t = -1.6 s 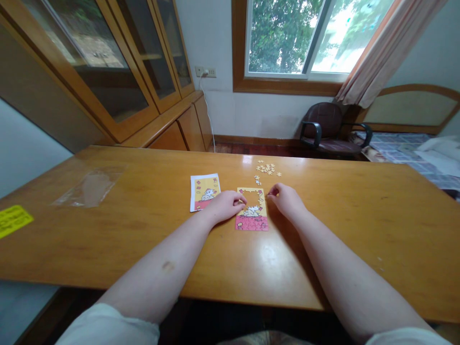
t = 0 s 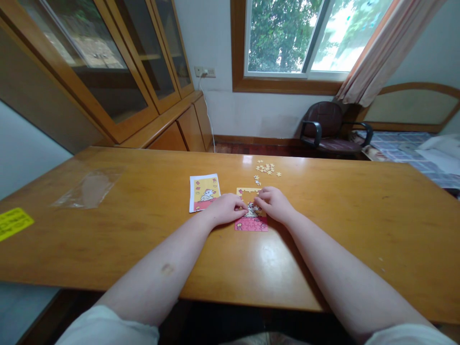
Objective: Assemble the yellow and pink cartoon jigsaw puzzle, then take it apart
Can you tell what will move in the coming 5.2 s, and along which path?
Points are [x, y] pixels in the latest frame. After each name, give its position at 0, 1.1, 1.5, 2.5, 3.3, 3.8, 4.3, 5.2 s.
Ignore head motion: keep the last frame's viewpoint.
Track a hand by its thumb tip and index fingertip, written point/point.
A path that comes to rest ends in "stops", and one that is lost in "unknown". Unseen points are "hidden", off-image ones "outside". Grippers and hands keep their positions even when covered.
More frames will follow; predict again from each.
white and yellow puzzle piece: [258, 182] [270, 186] [271, 189] [255, 204] stops
left hand: [246, 211]/[248, 213] [244, 205]/[248, 203] [245, 204]/[247, 204] [247, 208]/[251, 206] [247, 209]/[252, 207] [249, 210]/[254, 205] [251, 213]/[256, 207] [248, 204]/[252, 198]
right hand: [255, 198]/[256, 206] [270, 187]/[271, 187] [275, 187]/[272, 188] [257, 201]/[258, 204] [256, 202]/[256, 205] [260, 193]/[260, 203] [259, 195]/[259, 205] [266, 184]/[265, 180]

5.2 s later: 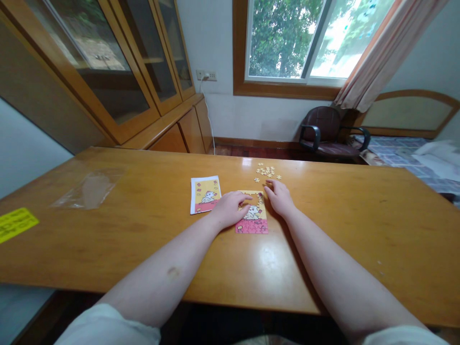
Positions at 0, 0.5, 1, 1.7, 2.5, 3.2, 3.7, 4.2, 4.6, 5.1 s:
yellow patterned puzzle piece: [257, 180] [257, 179] [275, 202] [248, 217] [246, 216] stops
left hand: [249, 206]/[252, 200] [242, 199]/[243, 200] [242, 199]/[243, 201] [242, 199]/[243, 201] [241, 213]/[247, 218] [243, 211]/[247, 210] [244, 212]/[247, 213] [250, 216]/[248, 212] [247, 213]/[247, 210] [242, 210]/[245, 209]
right hand: [267, 187]/[266, 183] [263, 184]/[258, 181] [278, 203]/[276, 204] [253, 217]/[248, 214] [254, 223]/[255, 224] [254, 221]/[253, 221] [251, 226]/[247, 222] [252, 225]/[249, 222] [250, 225]/[246, 218] [251, 222]/[248, 217]

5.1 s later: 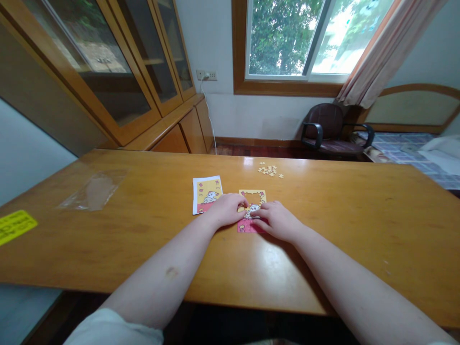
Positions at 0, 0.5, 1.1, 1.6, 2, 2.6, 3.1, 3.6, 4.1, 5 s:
yellow puzzle piece: hidden hidden hidden hidden hidden hidden hidden [266, 173] [270, 186] [251, 201]
left hand: [244, 210]/[247, 208] [242, 208]/[247, 208] [239, 208]/[246, 211] [239, 208]/[245, 212] [239, 208]/[246, 210] [243, 208]/[248, 212] [239, 200]/[245, 201] [240, 200]/[245, 200] [239, 200]/[245, 201] [239, 203]/[248, 204]
right hand: [253, 222]/[251, 217] [253, 222]/[250, 217] [253, 220]/[250, 216] [252, 221]/[249, 216] [251, 222]/[250, 217] [250, 220]/[251, 216] [273, 189]/[270, 190] [269, 180]/[267, 175] [270, 187]/[269, 187] [254, 199]/[253, 200]

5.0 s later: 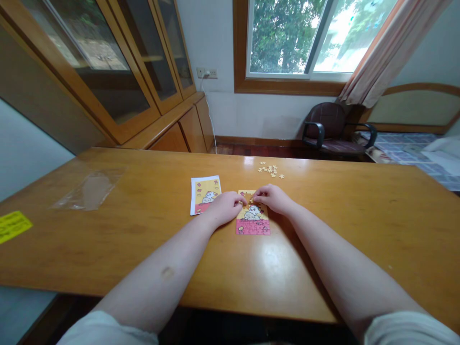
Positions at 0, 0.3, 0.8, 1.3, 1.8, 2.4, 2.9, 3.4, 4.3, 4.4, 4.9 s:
bunch of yellow puzzle pieces: [270, 170] [270, 170] [270, 170] [270, 170] [270, 170] [270, 170] [270, 170] [266, 169] [266, 173] [268, 178] [273, 182]
left hand: [238, 204]/[247, 204] [239, 203]/[247, 203] [240, 203]/[248, 204] [241, 208]/[251, 207] [241, 208]/[253, 204] [237, 199]/[245, 195] [238, 200]/[245, 195] stops
right hand: [254, 199]/[253, 201] [253, 201]/[252, 203] [252, 202]/[251, 203] [254, 197]/[254, 200] [275, 179]/[277, 178] [267, 181]/[272, 172] [267, 181]/[271, 174] [264, 176]/[269, 166] [256, 180]/[258, 170] [256, 179]/[258, 172] [264, 167]/[261, 165]

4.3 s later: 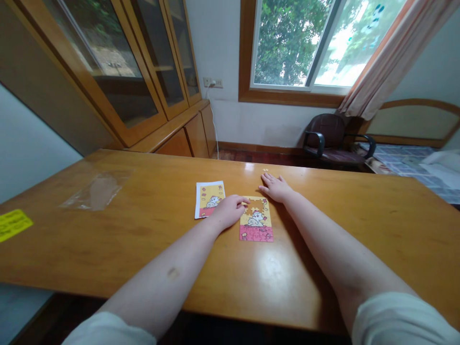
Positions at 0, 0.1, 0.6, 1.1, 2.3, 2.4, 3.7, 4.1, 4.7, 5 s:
bunch of yellow puzzle pieces: [270, 180] [271, 185] [275, 189] [277, 193] [278, 190] stops
left hand: [242, 206]/[250, 204] [242, 207]/[250, 204] [241, 207]/[250, 204] [242, 206]/[250, 203] [238, 205]/[246, 203] [239, 206]/[246, 204] [244, 206]/[245, 206] [245, 210]/[246, 210] [247, 217]/[249, 214] [246, 214]/[248, 212]
right hand: [258, 186]/[260, 177] [259, 185]/[261, 178] [266, 174]/[263, 172] [279, 190]/[276, 184] [272, 195]/[270, 197] [272, 195]/[270, 197] [255, 220]/[250, 216] [255, 218]/[250, 216] [257, 220]/[258, 225] [257, 218]/[254, 221]

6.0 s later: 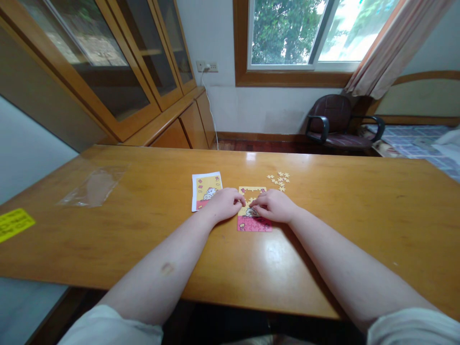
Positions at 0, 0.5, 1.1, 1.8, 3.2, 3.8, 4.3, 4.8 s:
yellow puzzle piece: hidden hidden hidden [281, 182] [259, 189] [261, 196] [263, 210] [261, 212]
right hand: [255, 208]/[251, 210] [256, 204]/[254, 207] [255, 206]/[251, 206] [285, 182]/[281, 182] [261, 192]/[257, 189] [263, 200]/[263, 202] [273, 217]/[269, 217] [267, 214]/[266, 217]

